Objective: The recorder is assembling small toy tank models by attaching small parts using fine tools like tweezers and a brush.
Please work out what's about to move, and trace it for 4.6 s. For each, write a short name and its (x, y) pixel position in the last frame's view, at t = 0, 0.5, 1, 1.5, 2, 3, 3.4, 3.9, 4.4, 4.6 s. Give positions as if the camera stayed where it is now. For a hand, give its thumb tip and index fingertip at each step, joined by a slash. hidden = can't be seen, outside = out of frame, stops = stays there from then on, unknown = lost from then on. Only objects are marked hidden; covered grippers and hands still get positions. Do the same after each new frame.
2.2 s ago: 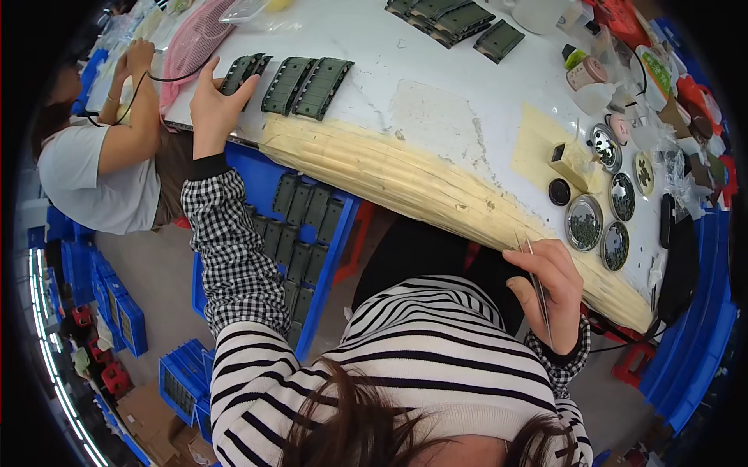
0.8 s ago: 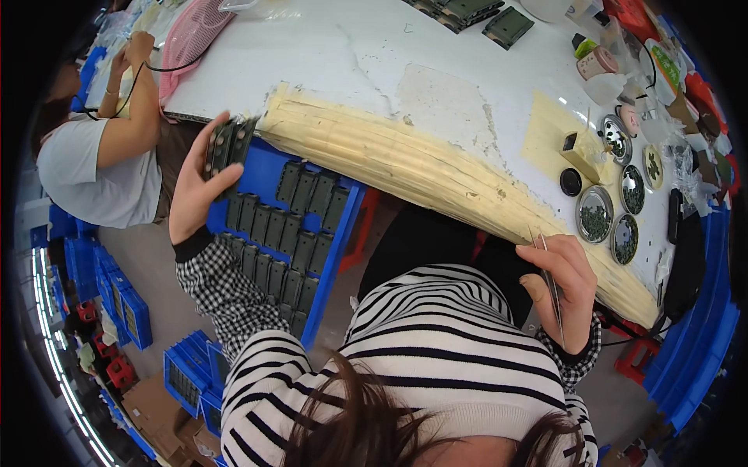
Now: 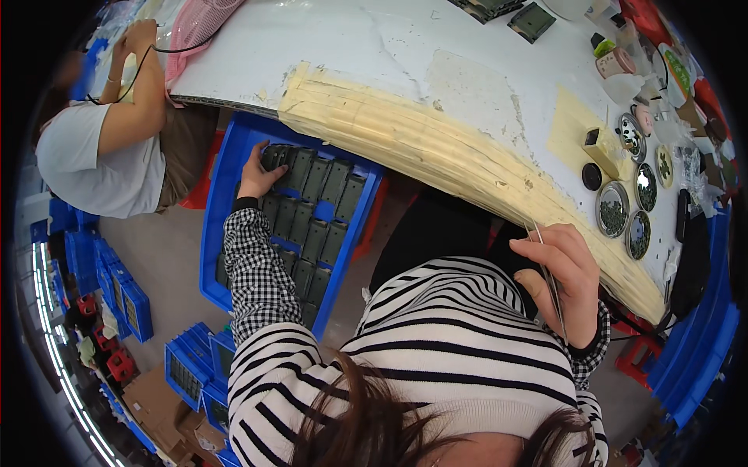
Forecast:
stack of green toy tank hulls: (276, 158) (264, 152) (252, 150) (264, 155) (264, 155) hidden hidden hidden hidden hidden
metal tweezers: (550, 280) (552, 280) (550, 281) (542, 280) (619, 381) (634, 392) (670, 314) (640, 252) (638, 243) (658, 269)
green camouflage toy tank hull: (532, 21) (532, 21) (532, 21) (532, 21) (532, 21) (532, 21) (538, 15) (539, 58) (532, 134) (560, 164)
left hand: (284, 168)/(266, 141) (269, 165)/(258, 144) (256, 152)/(237, 137) (339, 136)/(329, 120) (354, 163)/(342, 151) (295, 106)/(276, 94) (548, 34)/(534, 10) (569, 91)/(547, 37) (551, 125)/(538, 93) (568, 159)/(570, 157)
right hand: (519, 278)/(522, 243) (520, 276)/(524, 244) (519, 277)/(522, 245) (512, 281)/(514, 249) (567, 433)/(593, 379) (609, 455)/(616, 396) (679, 331)/(659, 283) (624, 225)/(627, 219) (623, 218)/(624, 213) (631, 237)/(634, 223)

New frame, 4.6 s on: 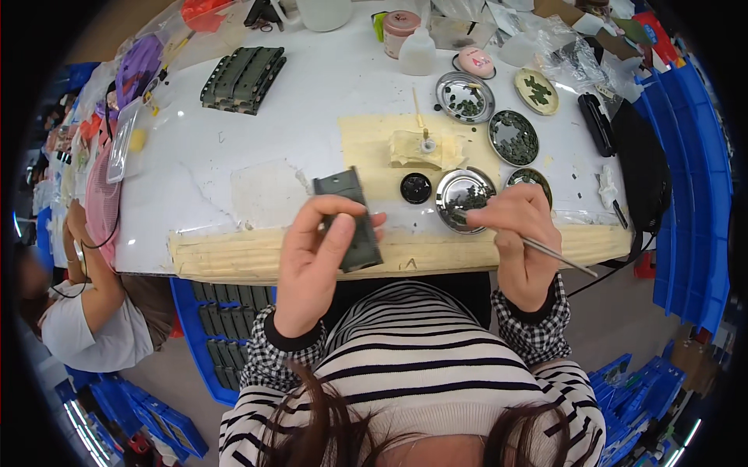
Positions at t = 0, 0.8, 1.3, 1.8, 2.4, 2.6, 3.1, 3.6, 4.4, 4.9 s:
metal tweezers: (540, 248) (473, 242) (464, 243) (511, 209) (485, 200) (485, 200) (472, 261) (466, 258) (458, 272) (460, 270)
green camouflage toy tank hull: (348, 219) (385, 236) (379, 237) (351, 223) (338, 229) (338, 230) (345, 224) stops
left hand: (341, 217)/(355, 205) (361, 214)/(385, 237) (360, 213)/(385, 234) (353, 228)/(321, 173) (339, 223)/(335, 188) (338, 224)/(334, 186) (340, 214)/(341, 186) (343, 214)/(344, 190) stops
right hand: (478, 235)/(477, 215) (416, 249)/(402, 229) (408, 248)/(394, 228) (489, 191)/(456, 197) (441, 188)/(434, 183) (441, 187)/(434, 182) (439, 260)/(416, 243) (424, 254)/(405, 237) (410, 262)/(397, 243) (411, 262)/(401, 244)

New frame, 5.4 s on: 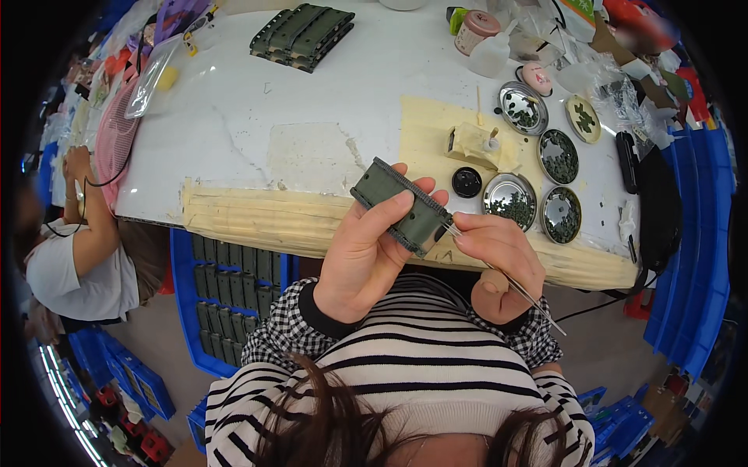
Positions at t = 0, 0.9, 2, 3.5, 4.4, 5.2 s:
metal tweezers: (508, 280) (507, 296) (502, 304) (567, 221) (550, 242) (543, 262)
green camouflage toy tank hull: (401, 207) (405, 210) (410, 212) (428, 218) (466, 254) (462, 249)
left hand: (400, 196)/(405, 169) (404, 199)/(407, 171) (409, 203)/(409, 175) (432, 219)/(423, 164) (453, 219)/(459, 254) (445, 213)/(460, 247)
right hand: (462, 277)/(460, 238) (469, 263)/(465, 237) (458, 279)/(466, 247) (537, 201)/(537, 196) (524, 233)/(490, 234) (498, 251)/(481, 243)

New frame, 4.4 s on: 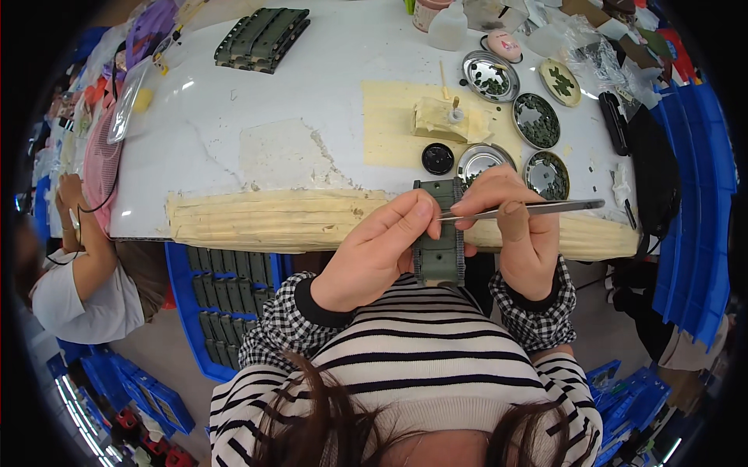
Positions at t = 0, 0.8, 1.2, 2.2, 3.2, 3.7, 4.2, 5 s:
metal tweezers: (528, 209) (521, 231) (518, 225) (514, 172) (488, 255) (476, 279) (483, 273) (512, 259)
green camouflage toy tank hull: (439, 232) (434, 227) (432, 226) (368, 191) (368, 186) (369, 187) (376, 186) (365, 141)
left hand: (420, 197)/(433, 233) (411, 191)/(433, 226) (411, 195)/(438, 220) (356, 195)/(348, 140) (364, 193)/(347, 138) (366, 196)/(342, 136) (365, 193)/(344, 132) (307, 129)/(343, 115)
right hand: (497, 201)/(461, 208) (468, 224)/(450, 218) (474, 214)/(451, 212) (472, 157)/(457, 158) (426, 243)/(415, 223) (415, 270)/(408, 235) (432, 276)/(425, 232) (513, 267)/(466, 207)

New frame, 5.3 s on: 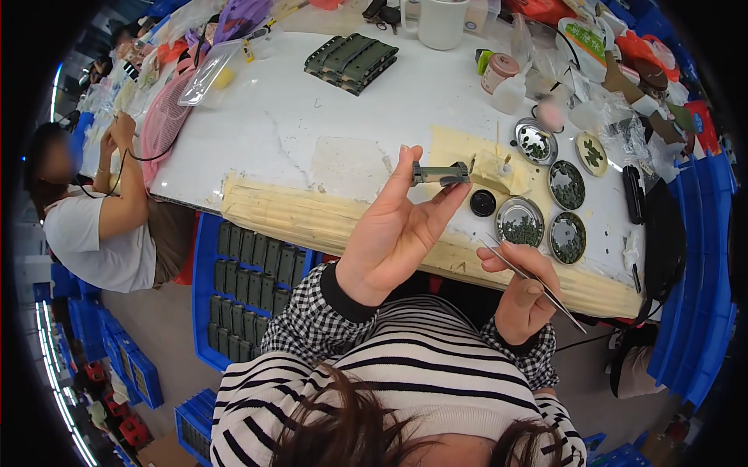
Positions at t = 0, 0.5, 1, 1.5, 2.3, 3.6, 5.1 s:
metal tweezers: (535, 286) (532, 288) (537, 280) (533, 279) (533, 286) (549, 274) (592, 262)
green camouflage toy tank hull: (439, 175) (446, 183) (440, 192) (442, 196) (444, 199) (443, 200) (456, 267)
left hand: (400, 151)/(426, 151) (406, 156)/(423, 149) (439, 186)/(401, 145) (444, 198)/(404, 151) (437, 196)/(413, 150) (416, 185)/(416, 152) (450, 288)/(472, 246)
right hand: (534, 289)/(503, 243) (498, 291)/(498, 242) (518, 271)/(498, 237) (516, 271)/(495, 238) (499, 272)/(486, 246) (571, 296)/(521, 239) (583, 223)/(580, 201)

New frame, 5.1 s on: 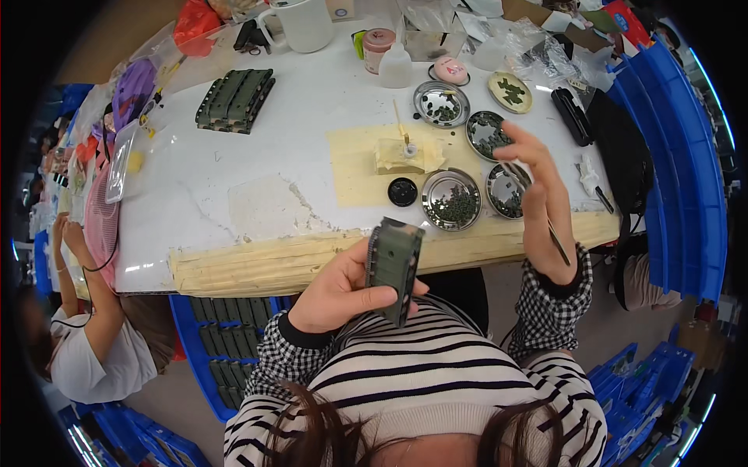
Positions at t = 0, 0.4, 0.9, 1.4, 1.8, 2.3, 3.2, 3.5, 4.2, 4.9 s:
metal tweezers: (540, 215) (507, 138) (508, 133) (500, 137) (506, 130) (496, 126) (441, 304) (437, 298) (446, 263) (450, 277)
green camouflage toy tank hull: (394, 269) (369, 233) (373, 234) (366, 235) (358, 233) (358, 238) (382, 229) (380, 228) (384, 242) (384, 243)
left hand: (393, 294)/(407, 240) (383, 255)/(373, 216) (382, 258)/(370, 211) (381, 257)/(372, 217) (375, 250)/(338, 186) (372, 256)/(367, 207) (382, 234)/(396, 243) (379, 237)/(398, 239) (387, 258)/(351, 191) (390, 256)/(351, 191)
right hand: (515, 177)/(506, 153) (501, 138)/(509, 133) (499, 136)/(509, 132) (497, 138)/(501, 128) (497, 131)/(503, 125) (490, 133)/(496, 125) (413, 258)/(395, 239) (399, 247)/(396, 232) (417, 209)/(414, 196) (422, 225)/(409, 204)

